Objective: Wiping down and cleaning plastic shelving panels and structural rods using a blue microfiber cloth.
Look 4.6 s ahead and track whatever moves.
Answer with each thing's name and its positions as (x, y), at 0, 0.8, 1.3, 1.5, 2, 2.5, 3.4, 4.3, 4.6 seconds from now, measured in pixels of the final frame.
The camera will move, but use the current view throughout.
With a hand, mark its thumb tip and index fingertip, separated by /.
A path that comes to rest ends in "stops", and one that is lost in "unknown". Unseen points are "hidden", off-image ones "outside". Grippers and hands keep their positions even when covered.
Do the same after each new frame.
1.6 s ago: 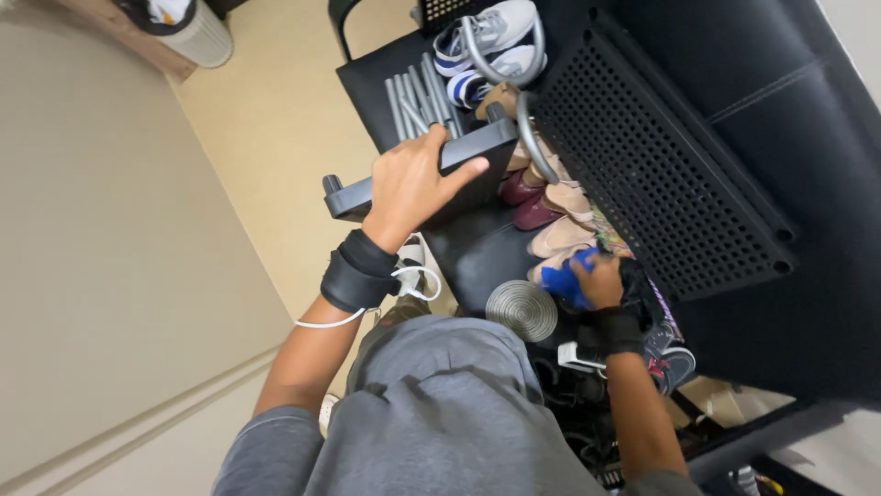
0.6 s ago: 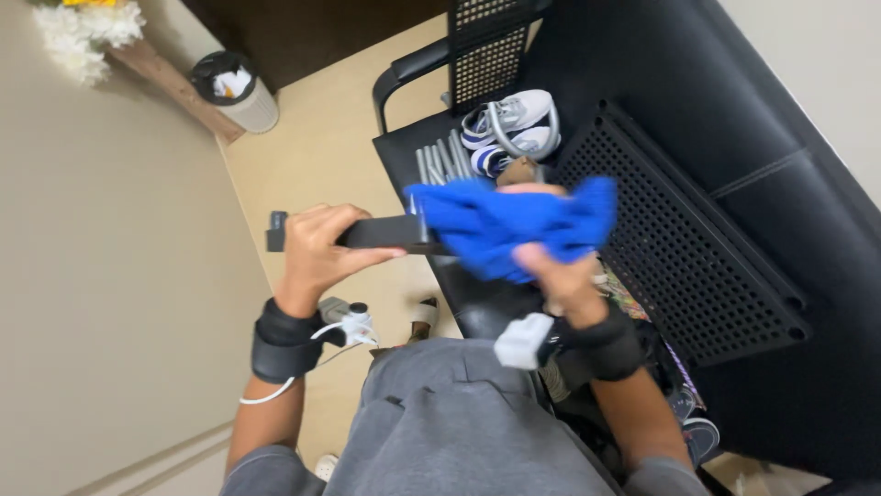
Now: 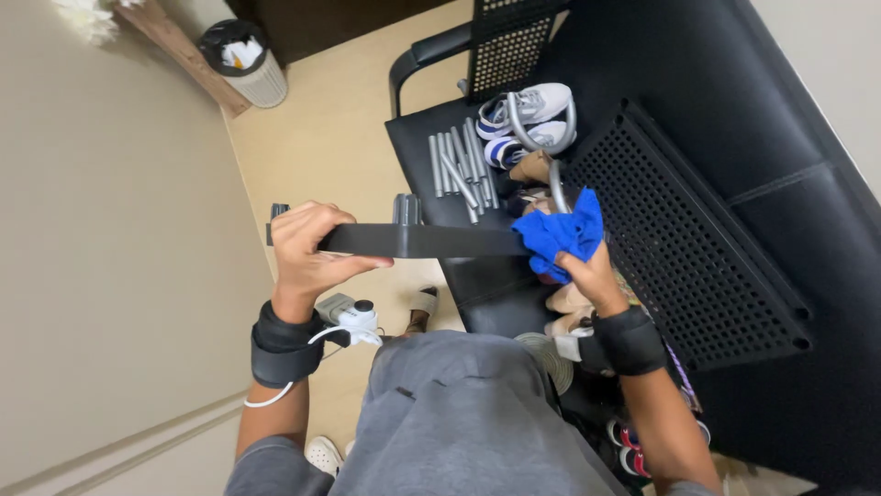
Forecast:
black perforated shelf panel: (406, 241) (423, 250) (412, 244) (420, 205) (451, 185) (469, 217) (488, 220) (449, 221) (482, 228)
blue microfiber cloth: (560, 234) (582, 222) (640, 241) (669, 234) (640, 192) (822, 210) (712, 163) (679, 145) (704, 151)
left hand: (394, 261)/(348, 233) (377, 270)/(345, 257) (236, 248)/(231, 206) (255, 190)/(174, 170) (500, 221)/(515, 182) (501, 231)/(509, 195) (501, 239)/(502, 214) (494, 229)/(485, 209) (511, 240)/(493, 221)
right hand: (558, 254)/(568, 203) (588, 237)/(590, 218) (643, 243)/(642, 234) (670, 233)/(679, 225) (631, 194)/(648, 197) outside (734, 169)/(738, 154) (660, 168)/(694, 154) (675, 166)/(702, 135)

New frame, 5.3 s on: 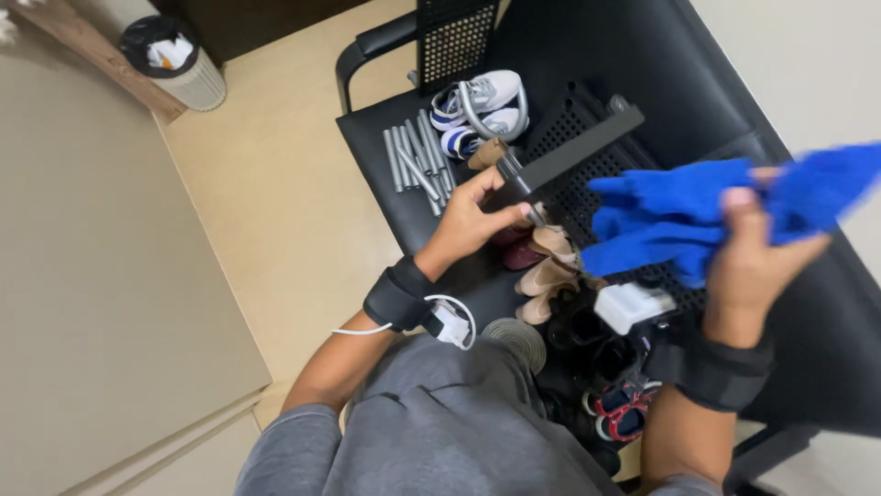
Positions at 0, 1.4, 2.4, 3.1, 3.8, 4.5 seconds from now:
black perforated shelf panel: (551, 165) (541, 186) (508, 209) (487, 240) (479, 215) (504, 185)
blue microfiber cloth: (716, 214) (493, 241) (554, 217) (561, 204) (529, 237) (550, 212)
left hand: (527, 210)/(510, 204) (509, 169)/(510, 148) (464, 179)/(470, 174) (458, 211)/(458, 195) (542, 178)/(526, 154) (562, 155)/(548, 130)
right hand: (741, 196)/(784, 182) (502, 222)/(518, 194) (577, 182)/(589, 159) (596, 177)/(593, 168) (560, 206)/(568, 183) (562, 200)/(579, 165)

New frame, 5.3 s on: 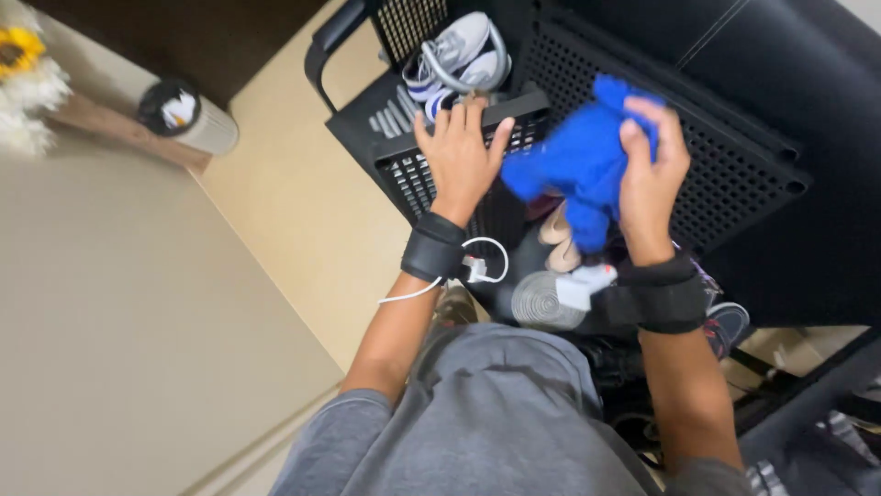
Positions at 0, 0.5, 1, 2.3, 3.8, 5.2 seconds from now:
black perforated shelf panel: (465, 172) (463, 205) (488, 177) (426, 215) (483, 206) (492, 205)
blue microfiber cloth: (581, 160) (523, 138) (439, 188) (529, 195) (690, 166) (459, 176)
left hand: (506, 120)/(481, 101) (415, 179)/(364, 147) (419, 202)/(395, 166) (473, 224)/(427, 203) (328, 252)/(301, 236) (460, 218)/(427, 177)
right hand: (624, 128)/(623, 111) (518, 122)/(529, 105) (381, 205)/(401, 162) (504, 230)/(530, 163) (719, 104)/(710, 111) (459, 184)/(463, 162)

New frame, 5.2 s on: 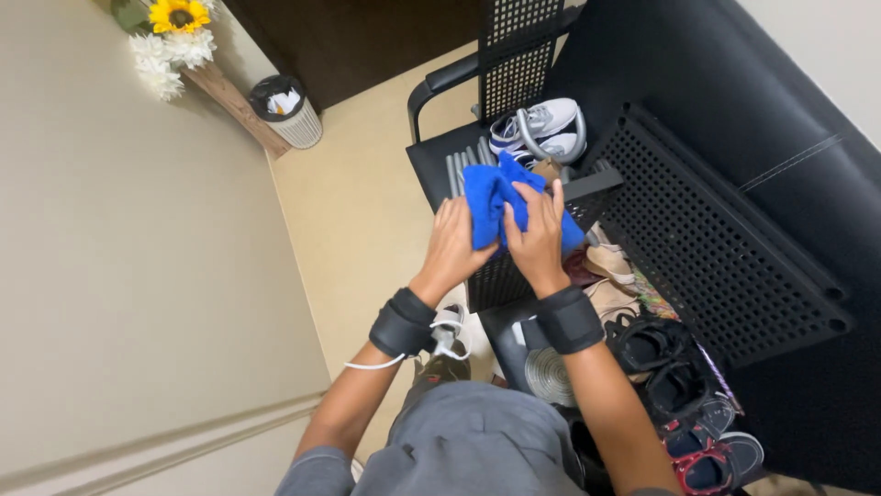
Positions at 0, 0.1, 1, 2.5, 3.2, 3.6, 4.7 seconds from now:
black perforated shelf panel: (530, 234) (532, 231) (506, 230) (488, 240) (470, 247) (477, 249) (521, 256)
blue microfiber cloth: (507, 200) (516, 196) (536, 183) (434, 205) (505, 286) (433, 266) (560, 263)
left hand: (497, 239)/(477, 194) (497, 219)/(486, 179) (491, 192)/(482, 201) (387, 194)/(408, 195) (388, 231)/(392, 242) (404, 236)/(394, 244) (481, 253)/(458, 211)
right hand: (505, 208)/(514, 188) (519, 208)/(526, 190) (507, 218)/(516, 183) (407, 225)/(424, 206) (490, 289)/(498, 281) (408, 293)/(415, 260) (558, 267)/(558, 265)

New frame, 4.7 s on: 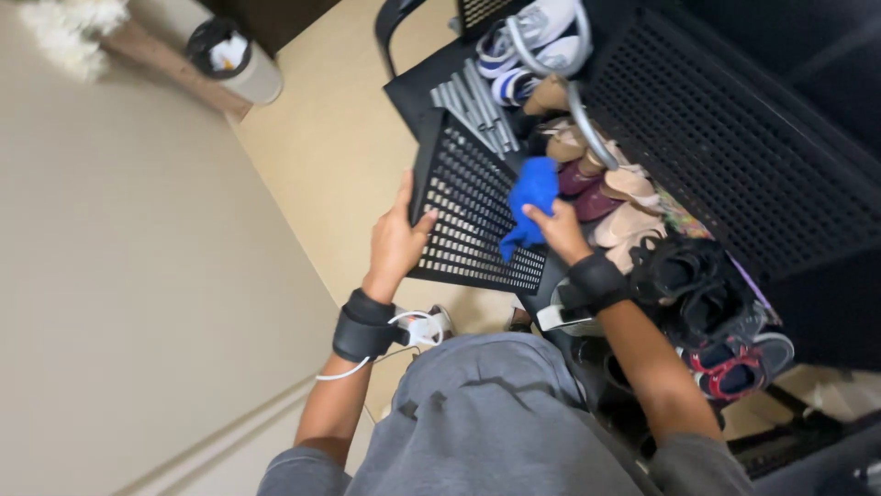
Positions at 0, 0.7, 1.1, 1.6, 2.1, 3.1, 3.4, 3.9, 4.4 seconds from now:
black perforated shelf panel: (479, 209) (463, 210) (475, 211) (484, 213) (485, 215) (484, 219) (500, 225) (476, 221) (466, 233)
blue microfiber cloth: (530, 201) (502, 197) (518, 206) (516, 210) (523, 223) (529, 240) (534, 239) (447, 239) (453, 182)
left hand: (434, 214)/(401, 168) (430, 219)/(395, 173) (446, 219)/(419, 172) (434, 220)/(401, 175) (439, 224)/(407, 178) (437, 231)/(401, 187) (459, 238)/(430, 191) (386, 219)/(373, 205) (373, 220)/(373, 226)
right hand: (528, 207)/(528, 203) (497, 218)/(500, 209) (517, 207)/(522, 209) (503, 227)/(495, 202) (509, 236)/(509, 219) (511, 252)/(510, 242) (513, 241)/(518, 232) (447, 243)/(438, 240) (429, 203)/(437, 179)

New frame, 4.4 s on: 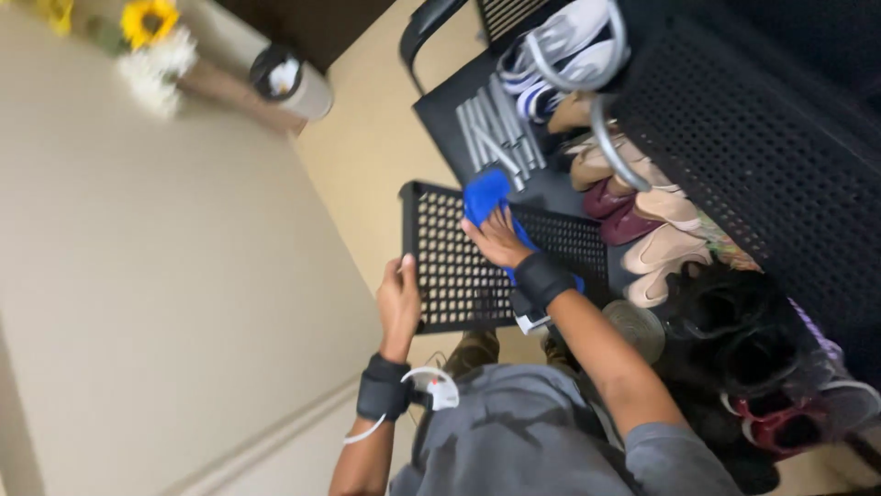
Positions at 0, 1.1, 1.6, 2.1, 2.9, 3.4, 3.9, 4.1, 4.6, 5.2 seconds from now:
black perforated shelf panel: (502, 262) (518, 231) (527, 238) (532, 229) (523, 218) (480, 117) outside outside (773, 32) (587, 25)
blue microfiber cloth: (489, 204) (541, 217) (471, 228) (488, 257) (653, 251) (672, 174) outside outside outside (648, 179)
left hand: (407, 256)/(409, 259) (428, 183)/(462, 203) (432, 188)/(464, 199) (455, 194)/(466, 204) (459, 226)/(455, 215) (311, 331)/(303, 285) (419, 174)/(448, 163) (483, 126)/(450, 89) (554, 115)/(570, 81) (491, 177)/(506, 147)
right hand: (465, 228)/(473, 201) (610, 185)/(591, 165) (448, 254)/(465, 232) (483, 296)/(467, 277) (651, 233)/(646, 225) (709, 129)/(665, 125) outside outside outside (569, 221)/(594, 189)

